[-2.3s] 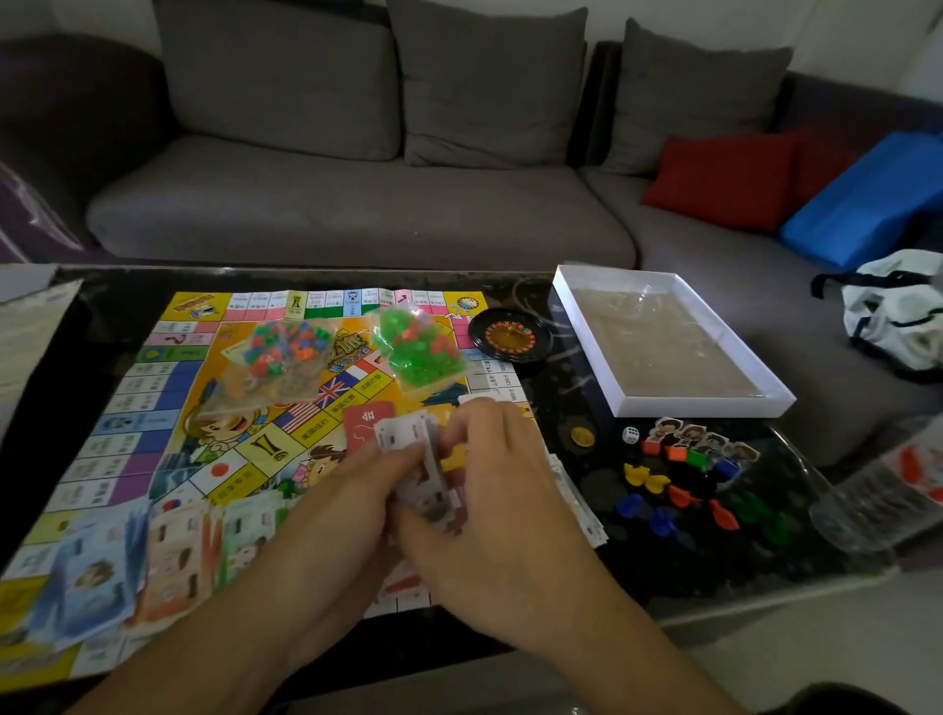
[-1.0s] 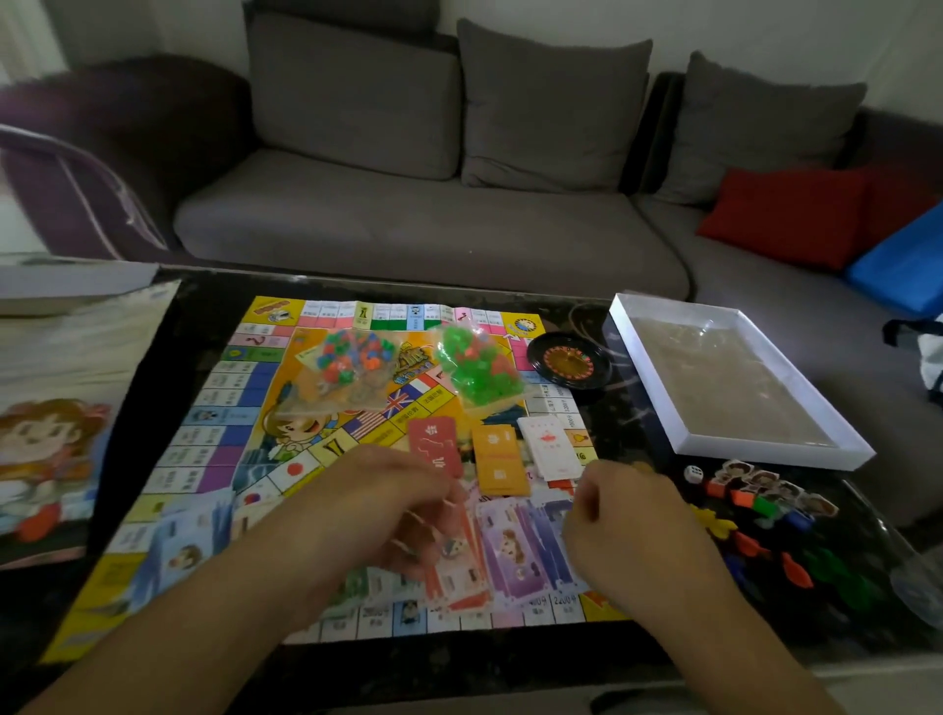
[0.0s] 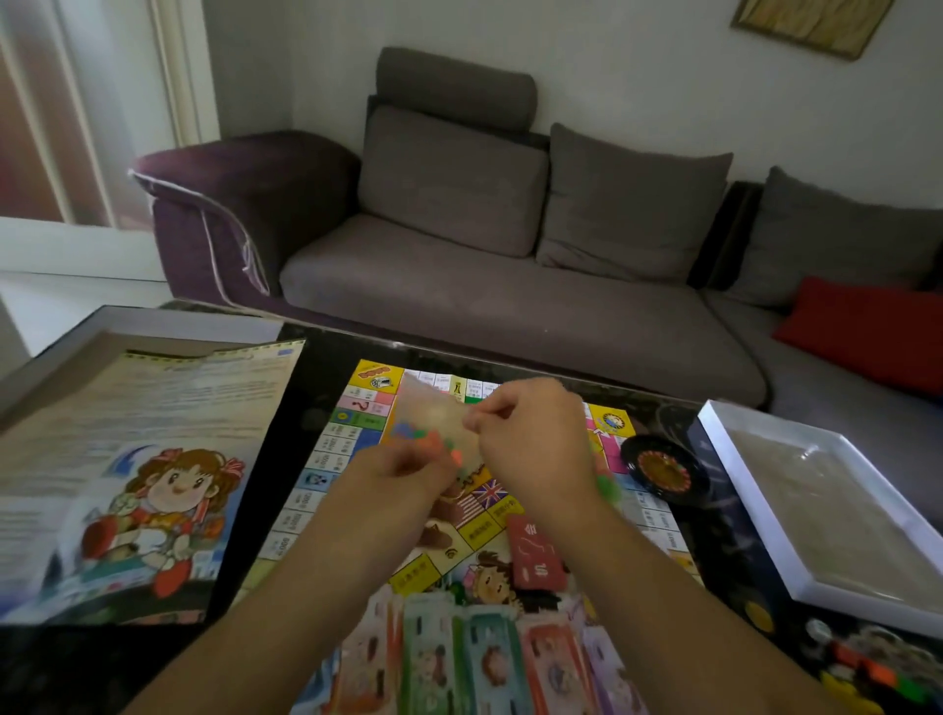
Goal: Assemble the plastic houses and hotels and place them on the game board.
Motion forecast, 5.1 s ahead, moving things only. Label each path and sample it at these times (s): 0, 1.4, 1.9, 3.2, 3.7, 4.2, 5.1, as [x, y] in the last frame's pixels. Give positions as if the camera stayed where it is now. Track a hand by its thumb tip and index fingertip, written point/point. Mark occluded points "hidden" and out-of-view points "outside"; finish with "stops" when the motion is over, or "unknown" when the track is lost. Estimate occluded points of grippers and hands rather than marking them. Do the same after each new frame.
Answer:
clear zip bag for small houses: [436, 423] [506, 519] [541, 531] [569, 477] [441, 439] [436, 428] [434, 393]
bunch of small multicolored plastic houses: [438, 447] [463, 584] [495, 577] [513, 541] [359, 392] [435, 483] [435, 484]
left hand: [455, 456]/[464, 474] [495, 466]/[522, 496] [511, 473]/[537, 510] [452, 425]/[478, 482] [387, 405]/[381, 412] [394, 370]/[403, 371] [405, 334]/[416, 322]
right hand: [474, 414]/[468, 419] [523, 495]/[536, 513] [534, 481]/[521, 510] [610, 439]/[584, 439] [531, 464]/[521, 444] [541, 472]/[532, 461] [549, 485]/[545, 475]

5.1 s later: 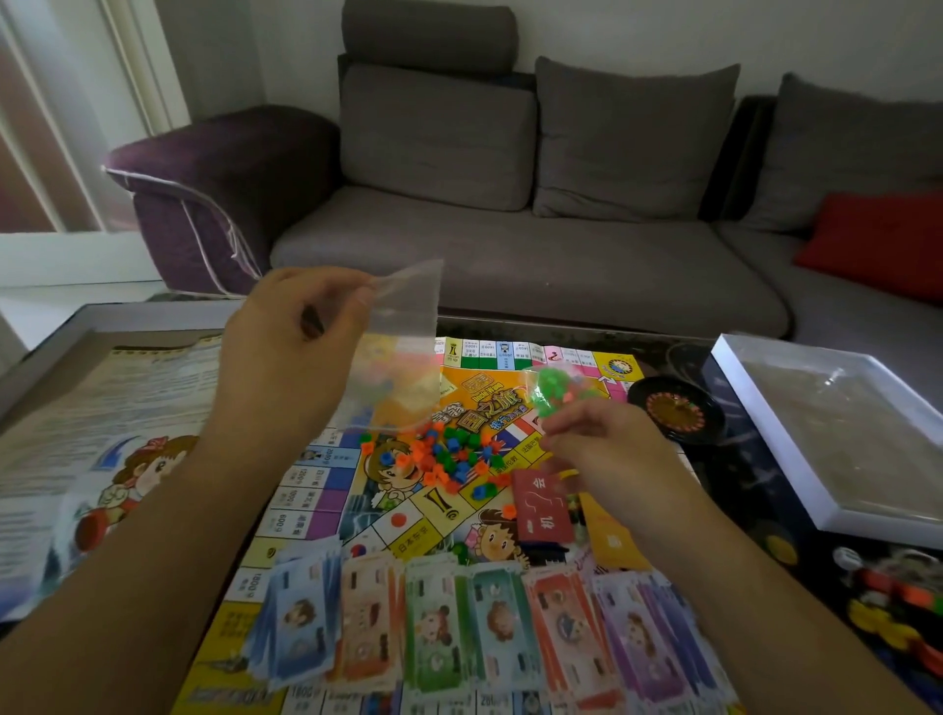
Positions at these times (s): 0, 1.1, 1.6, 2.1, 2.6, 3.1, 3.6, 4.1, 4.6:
clear zip bag for small houses: [392, 346] [942, 430] outside [861, 439] stops
orange plastic house: hidden hidden hidden hidden [426, 461] [373, 433] [378, 439] [423, 426] [453, 428]
orange plastic house: hidden hidden hidden hidden hidden hidden hidden [439, 417] [461, 428]
right hand: [543, 436]/[537, 426] outside outside [527, 505]/[503, 483] [434, 455]/[424, 440] [438, 467]/[429, 466] [442, 482]/[432, 469] [439, 426]/[435, 411] [462, 442]/[451, 428]

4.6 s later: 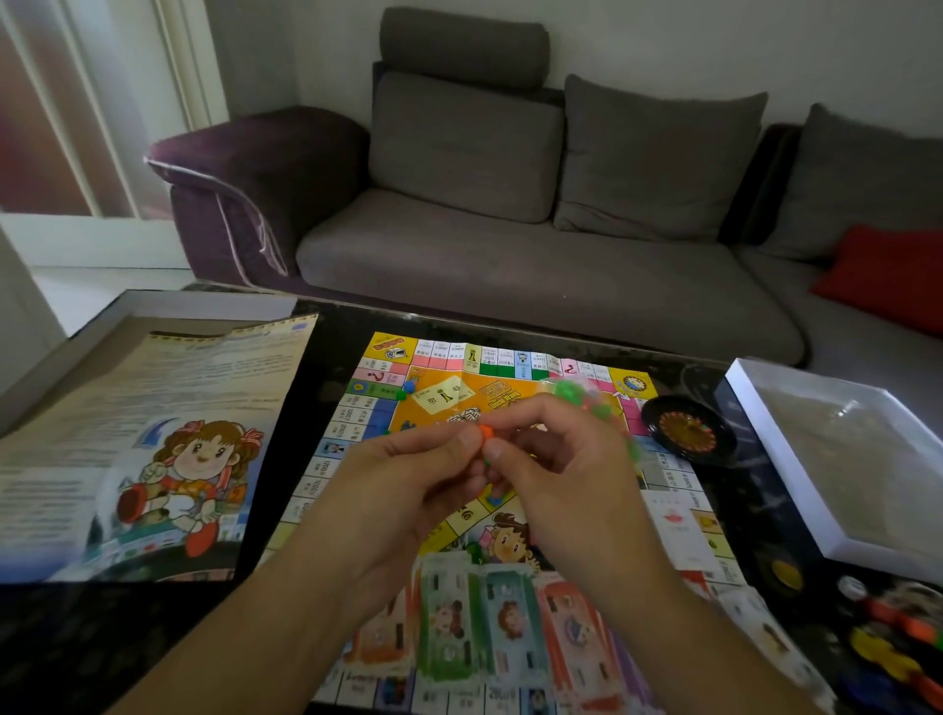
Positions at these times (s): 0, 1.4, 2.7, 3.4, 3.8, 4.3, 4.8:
orange plastic house: [480, 432] [477, 442] [479, 435] [476, 445] [384, 416] [369, 435] [356, 419]
left hand: [477, 444]/[491, 437] [467, 454]/[479, 439] [478, 447]/[487, 416] [478, 461]/[480, 420] [390, 420]/[399, 414] [382, 423]/[385, 422] [374, 407]/[379, 412]
right hand: [488, 446]/[480, 432] [486, 454]/[478, 437] [496, 448]/[497, 421] [492, 454]/[492, 430] [524, 447]/[504, 430] [425, 488]/[425, 478] [426, 453]/[409, 446]

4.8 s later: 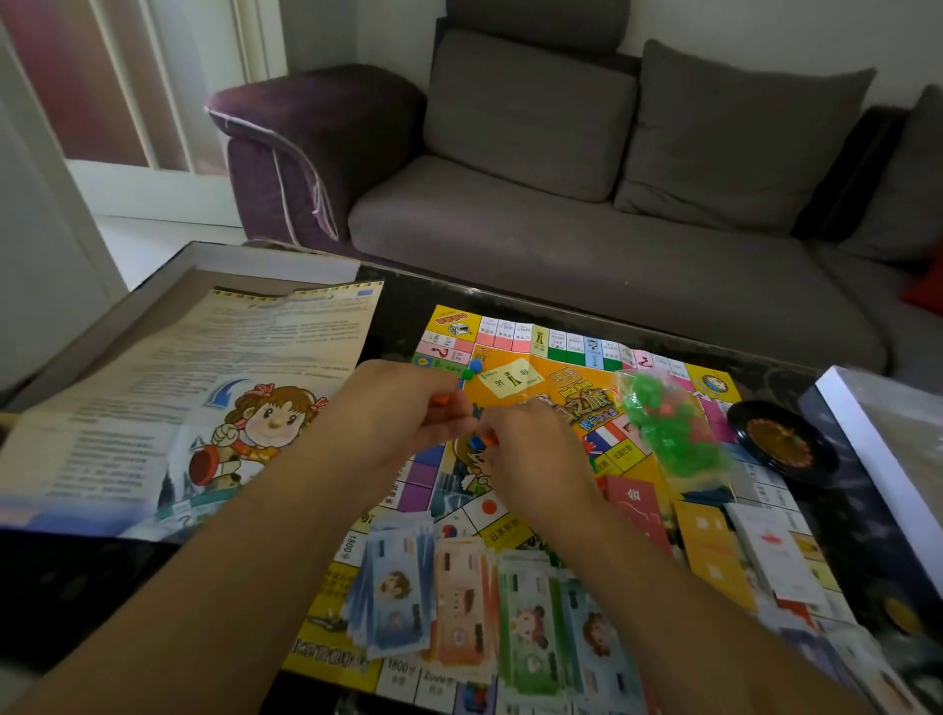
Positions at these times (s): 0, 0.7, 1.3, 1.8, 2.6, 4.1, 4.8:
orange plastic house: [439, 400] hidden hidden hidden [585, 455] [505, 413] [484, 430]
orange plastic house: hidden [612, 441] [636, 448] [621, 466] [623, 441] hidden hidden
left hand: [460, 388]/[465, 394] [603, 446]/[617, 472] [649, 464]/[645, 481] [644, 489]/[636, 502] [592, 469]/[595, 446] [514, 424]/[516, 422] [501, 408]/[506, 417]
right hand: [501, 441]/[482, 431] [597, 458]/[602, 427] [624, 459]/[634, 427] [618, 466]/[614, 453] [627, 450]/[642, 437] [631, 467]/[608, 457] [587, 476]/[575, 473]

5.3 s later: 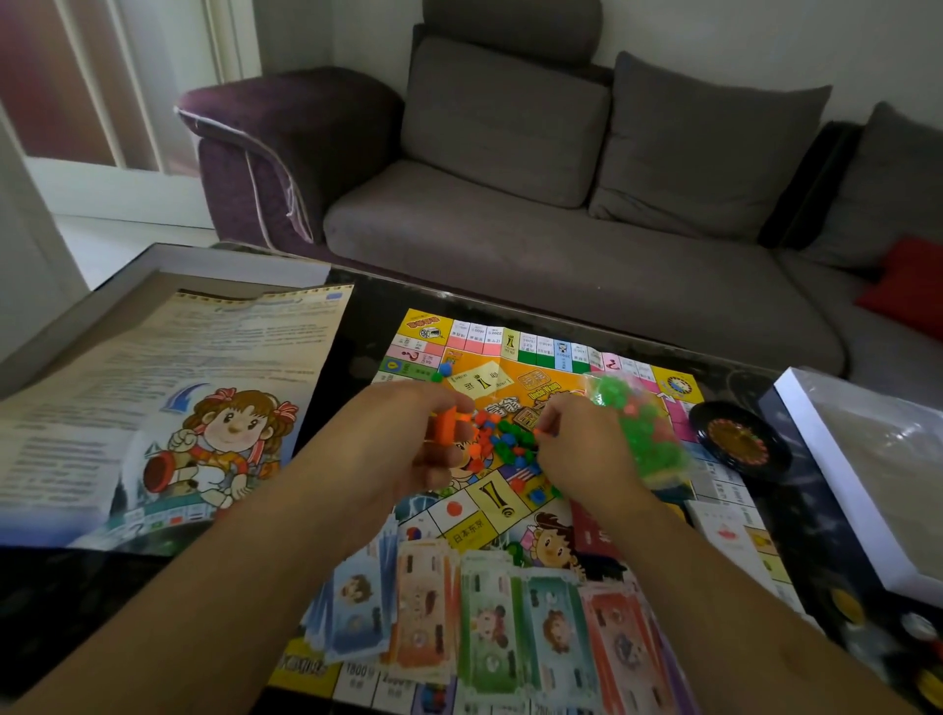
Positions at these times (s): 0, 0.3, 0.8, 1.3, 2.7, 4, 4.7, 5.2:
orange plastic house: [443, 427] [448, 436] [453, 440] hidden hidden [513, 454] [561, 468] [564, 466]
orange plastic house: hidden hidden hidden [551, 408] [584, 443] [593, 452] [608, 440] [591, 455]
left hand: [465, 405]/[474, 409] [481, 412]/[482, 417] [488, 414]/[488, 420] [483, 429]/[483, 439] [582, 448]/[589, 468] [587, 451]/[583, 484] [574, 474]/[562, 464] [547, 444]/[562, 461]
right hand: [550, 438]/[538, 433] [543, 436]/[533, 431] [555, 437]/[554, 437] [548, 409]/[555, 404] [589, 460]/[594, 451] [591, 466]/[600, 437] [606, 454]/[613, 424] [592, 468]/[598, 443]

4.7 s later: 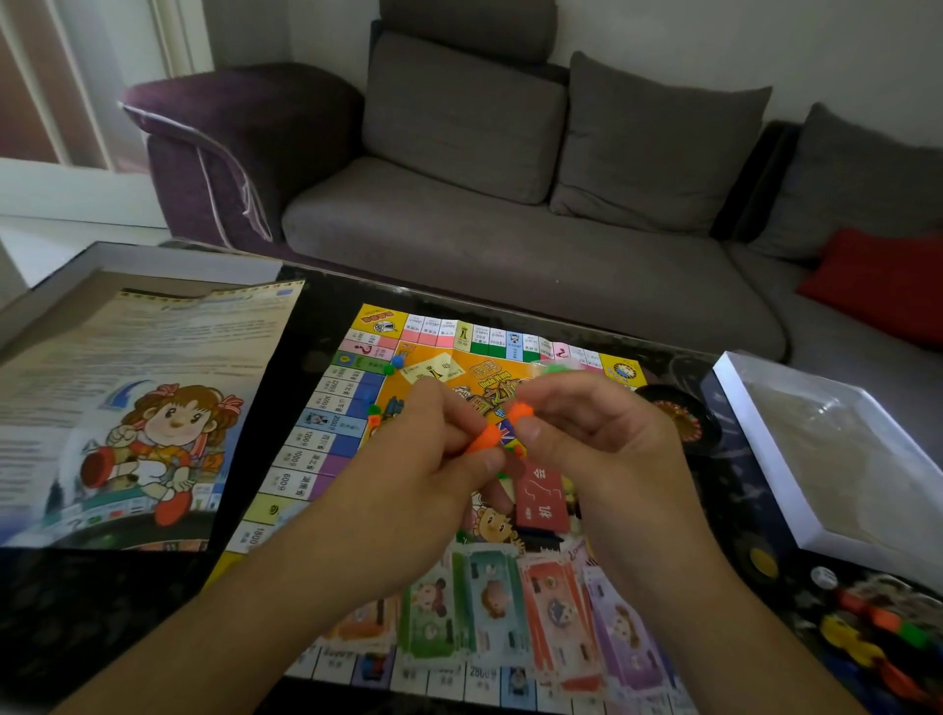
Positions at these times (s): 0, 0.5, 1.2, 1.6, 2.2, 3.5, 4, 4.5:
orange plastic house: [482, 442] [486, 441] [470, 436] [337, 387] [340, 360] [343, 366] [433, 468] [462, 468]
orange plastic house: [520, 413] [506, 427] [477, 431] hidden hidden hidden hidden hidden
orange plastic house: hidden hidden hidden hidden hidden hidden [480, 424] [516, 411]
left hand: [494, 447]/[483, 438] [470, 421]/[484, 435] [466, 415]/[469, 426] [373, 363]/[384, 382] [363, 347]/[369, 358] [360, 354]/[370, 363] [473, 435]/[488, 452] [513, 426]/[527, 456]
right hand: [520, 426]/[523, 398] [507, 440]/[512, 417] [469, 445]/[478, 432] [487, 416]/[471, 399] [437, 396]/[453, 399] [432, 368]/[422, 359] [485, 428]/[477, 406] [520, 421]/[519, 399]

